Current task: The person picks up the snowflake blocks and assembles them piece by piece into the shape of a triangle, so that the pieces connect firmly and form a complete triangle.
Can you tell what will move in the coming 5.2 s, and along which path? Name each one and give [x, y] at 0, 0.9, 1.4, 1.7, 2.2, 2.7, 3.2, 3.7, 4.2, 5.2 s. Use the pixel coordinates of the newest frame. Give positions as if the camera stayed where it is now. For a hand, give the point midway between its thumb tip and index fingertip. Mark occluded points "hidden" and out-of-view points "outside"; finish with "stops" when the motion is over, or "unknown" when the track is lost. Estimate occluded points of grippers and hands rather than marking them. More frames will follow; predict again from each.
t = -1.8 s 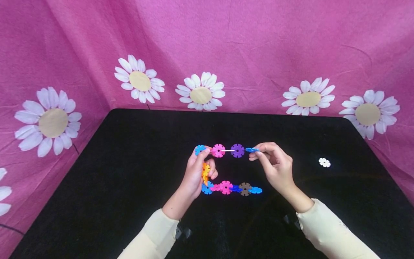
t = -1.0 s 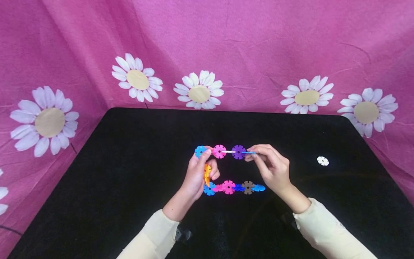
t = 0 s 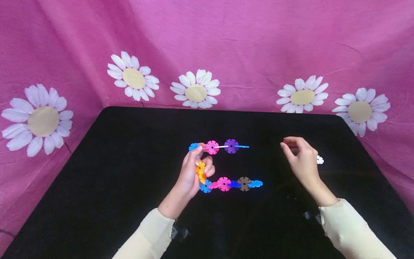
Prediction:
light blue snowflake block: [243, 147] [244, 149] [247, 153] [247, 154] [247, 155] [248, 155] [247, 156] [242, 149] [229, 134] [233, 127]
white snowflake block: [320, 160] [317, 158] [301, 151] [285, 152] [267, 157] [259, 158] [258, 158] [253, 149] [241, 133] [244, 124]
left hand: [207, 147] [208, 149] [211, 151] [211, 151] [212, 151] [213, 152] [214, 152] [209, 149] [196, 143] [205, 146]
right hand: [283, 141] [314, 157] [302, 149] [289, 151] [271, 157] [263, 159] [262, 158] [261, 151] [262, 155] [257, 155]

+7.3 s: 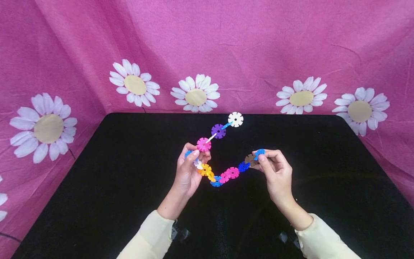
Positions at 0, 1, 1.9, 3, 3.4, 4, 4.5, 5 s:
multicolored snowflake block chain: [205, 170] [205, 170] [202, 170] [212, 176] [213, 177] [211, 177] [218, 176] [228, 182]
light blue snowflake block: [227, 125] [227, 126] [223, 124] [233, 135] [233, 137] [231, 137] [231, 137] [224, 141]
white snowflake block: [235, 119] [236, 120] [232, 118] [242, 129] [241, 131] [239, 130] [239, 130] [229, 132]
left hand: [200, 148] [200, 148] [197, 149] [214, 151] [214, 152] [211, 150] [215, 151] [217, 161]
right hand: [260, 155] [259, 156] [253, 159] [253, 156] [252, 155] [250, 156] [254, 153] [253, 153]

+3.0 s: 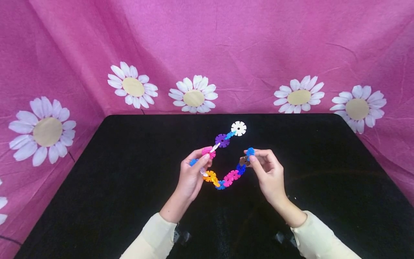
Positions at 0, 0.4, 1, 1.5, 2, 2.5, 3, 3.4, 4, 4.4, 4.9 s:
multicolored snowflake block chain: [210, 176] [211, 177] [210, 177] [216, 176] [226, 182] [228, 193] [231, 198] [233, 204] [233, 197] stops
light blue snowflake block: [230, 135] [230, 137] [228, 137] [228, 136] [222, 141] [221, 147] [217, 155] [215, 156] [212, 157] [212, 158] [211, 155]
white snowflake block: [239, 129] [238, 131] [236, 130] [236, 129] [227, 132] [224, 139] [219, 146] [216, 148] [211, 147] stops
left hand: [211, 151] [211, 152] [209, 150] [213, 151] [215, 161] [218, 163] [218, 161] [217, 161] stops
right hand: [251, 155] [249, 155] [248, 155] [252, 153] [250, 152] [242, 157] [238, 160] [236, 162] [244, 157] [242, 159] [245, 157]

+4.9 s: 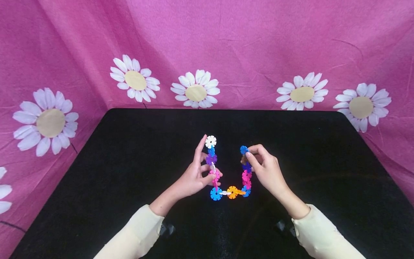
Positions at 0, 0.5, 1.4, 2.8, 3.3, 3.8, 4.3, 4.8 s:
multicolored snowflake block chain: [232, 192] [231, 197] [232, 205] [230, 206] [230, 206] [234, 207] [235, 207] [231, 204]
light blue snowflake block: [212, 151] [218, 155] [223, 162] [220, 165] [220, 165] [222, 165] [222, 164] [218, 161]
white snowflake block: [211, 142] [220, 146] [226, 153] [224, 155] [225, 157] [226, 157] [227, 157] [222, 153]
left hand: [215, 156] [219, 160] [223, 166] [225, 163] [226, 162] [227, 162] [228, 161] [223, 156]
right hand: [246, 153] [239, 158] [235, 163] [233, 164] [232, 165] [233, 165] [233, 164] [241, 158]

